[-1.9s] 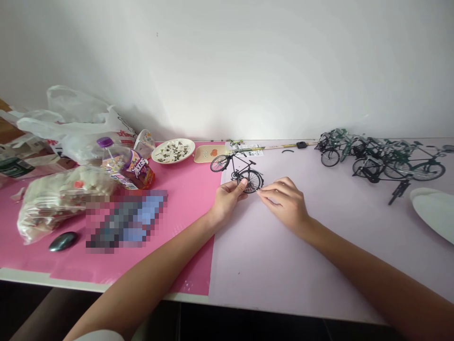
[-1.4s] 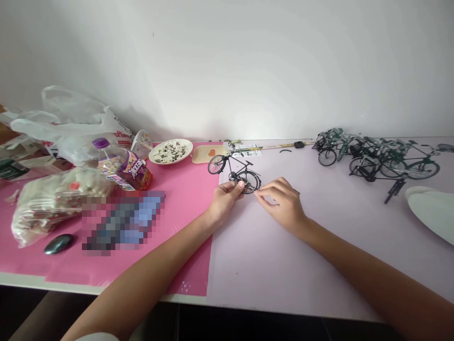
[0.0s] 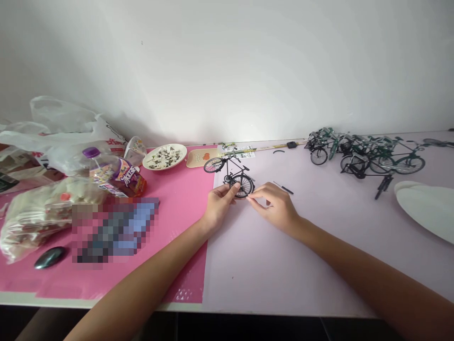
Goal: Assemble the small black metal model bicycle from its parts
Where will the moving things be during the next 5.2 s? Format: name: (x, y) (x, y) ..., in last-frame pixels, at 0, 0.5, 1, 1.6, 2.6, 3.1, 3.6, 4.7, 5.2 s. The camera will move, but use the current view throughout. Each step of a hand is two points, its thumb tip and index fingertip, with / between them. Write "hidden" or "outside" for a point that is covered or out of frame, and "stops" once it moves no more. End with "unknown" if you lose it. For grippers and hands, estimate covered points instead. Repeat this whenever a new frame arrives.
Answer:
small black screwdriver: (284, 188) (284, 188) (284, 188) hidden (284, 180) (278, 180) (287, 180) stops
left hand: (241, 183)/(238, 195) (242, 187)/(239, 193) (245, 189)/(240, 195) stops
right hand: (252, 198)/(250, 201) (251, 198)/(249, 201) (249, 199)/(247, 203) (255, 195)/(260, 203) (282, 189)/(285, 194) (278, 181)/(270, 182) (260, 184)/(259, 186) (254, 188)/(254, 193) (254, 189)/(254, 194)

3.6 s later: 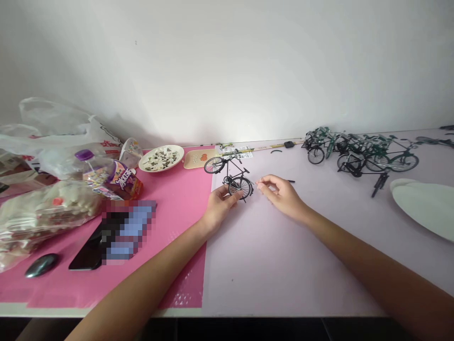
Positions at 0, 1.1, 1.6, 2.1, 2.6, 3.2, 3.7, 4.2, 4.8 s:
right hand: (259, 184)/(258, 186) (253, 189)/(252, 193) (253, 189)/(252, 194) (250, 195)/(251, 200) (251, 198)/(247, 196) (249, 199)/(247, 199) (250, 196)/(248, 197) (250, 196)/(247, 196) (268, 177)/(266, 178)

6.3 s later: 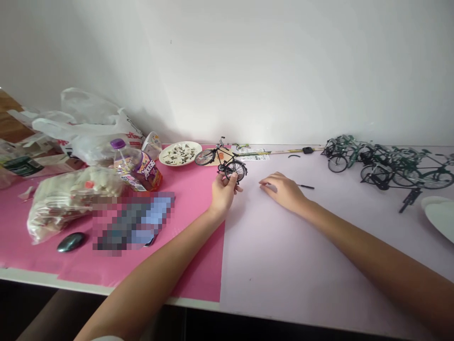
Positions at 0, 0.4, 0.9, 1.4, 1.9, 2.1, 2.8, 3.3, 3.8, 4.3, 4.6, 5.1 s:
small black model bicycle: (221, 161) (215, 162) (221, 164) (243, 173) (247, 175) (246, 175) (246, 174) (247, 173) (245, 173) (242, 172) stops
small black screwdriver: (304, 187) (304, 187) (304, 187) (304, 187) (304, 187) (304, 187) (304, 187) (304, 187) (304, 187) (299, 184) (295, 175) (278, 193)
left hand: (240, 171)/(232, 177) (231, 170)/(226, 176) (238, 173)/(231, 179) (262, 186)/(252, 193) (265, 190)/(255, 196) (265, 190)/(254, 196) (266, 190)/(255, 195) (265, 191)/(252, 195) (263, 190)/(250, 193) (259, 186)/(246, 192) stops
right hand: (262, 186)/(260, 186) (249, 170)/(247, 171) (254, 172)/(253, 175) (268, 191)/(266, 194) (266, 192)/(263, 195) (266, 192)/(264, 195) (264, 192)/(263, 194) (264, 193)/(262, 195) (274, 190)/(272, 192) (302, 183)/(302, 188) (291, 177)/(289, 178) (273, 195)/(270, 195)

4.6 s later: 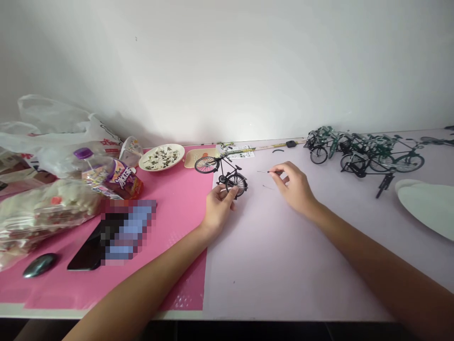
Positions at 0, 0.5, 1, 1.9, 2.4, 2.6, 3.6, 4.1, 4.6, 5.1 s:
small black model bicycle: (222, 172) (223, 172) (223, 173) (224, 173) (226, 173) (225, 173) (226, 173) (225, 173) (232, 174) (227, 175)
small black screwdriver: (276, 171) (259, 191) (258, 191) (257, 191) (257, 191) (258, 191) (258, 192) (257, 192) (258, 195) (257, 196)
left hand: (239, 185)/(229, 191) (241, 185)/(232, 193) (240, 186)/(230, 193) (243, 187)/(232, 193) (244, 188)/(233, 194) (244, 188)/(233, 194) (244, 189)/(233, 194) (243, 188)/(233, 194) (247, 193)/(238, 197) (244, 193)/(235, 195)
right hand: (273, 174)/(272, 175) (256, 193)/(252, 193) (255, 193)/(253, 193) (264, 193)/(249, 197) (266, 192)/(250, 199) (265, 193)/(249, 198) (268, 192)/(253, 200) (259, 194)/(251, 196) (254, 195)/(260, 200) (255, 197)/(256, 199)

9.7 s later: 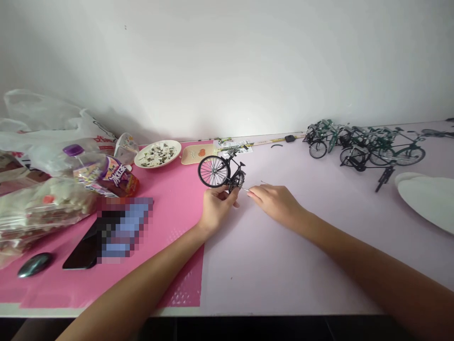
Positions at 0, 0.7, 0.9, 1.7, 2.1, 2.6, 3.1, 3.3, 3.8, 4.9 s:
small black model bicycle: (223, 171) (226, 171) (224, 171) (241, 174) (247, 170) (236, 176) (235, 176) (232, 175) (232, 177) (232, 182)
small black screwdriver: (253, 192) (257, 193) (260, 190) (272, 177) (277, 176) (256, 193) (258, 192) (267, 187) (264, 188) (274, 183)
left hand: (240, 188)/(237, 199) (244, 193)/(239, 196) (245, 194)/(239, 193) (249, 202)/(239, 206) (240, 192)/(238, 186) (255, 193)/(252, 189) (248, 188)/(246, 187) (244, 186)/(243, 186) (240, 183)/(243, 186) (243, 189)/(231, 191)
right hand: (250, 193)/(254, 201) (248, 191)/(253, 204) (253, 186)/(255, 200) (257, 181)/(267, 185) (258, 181)/(272, 184) (248, 196)/(256, 199) (243, 200)/(261, 205) (249, 193)/(256, 196) (251, 197)/(251, 195) (252, 190)/(270, 197)

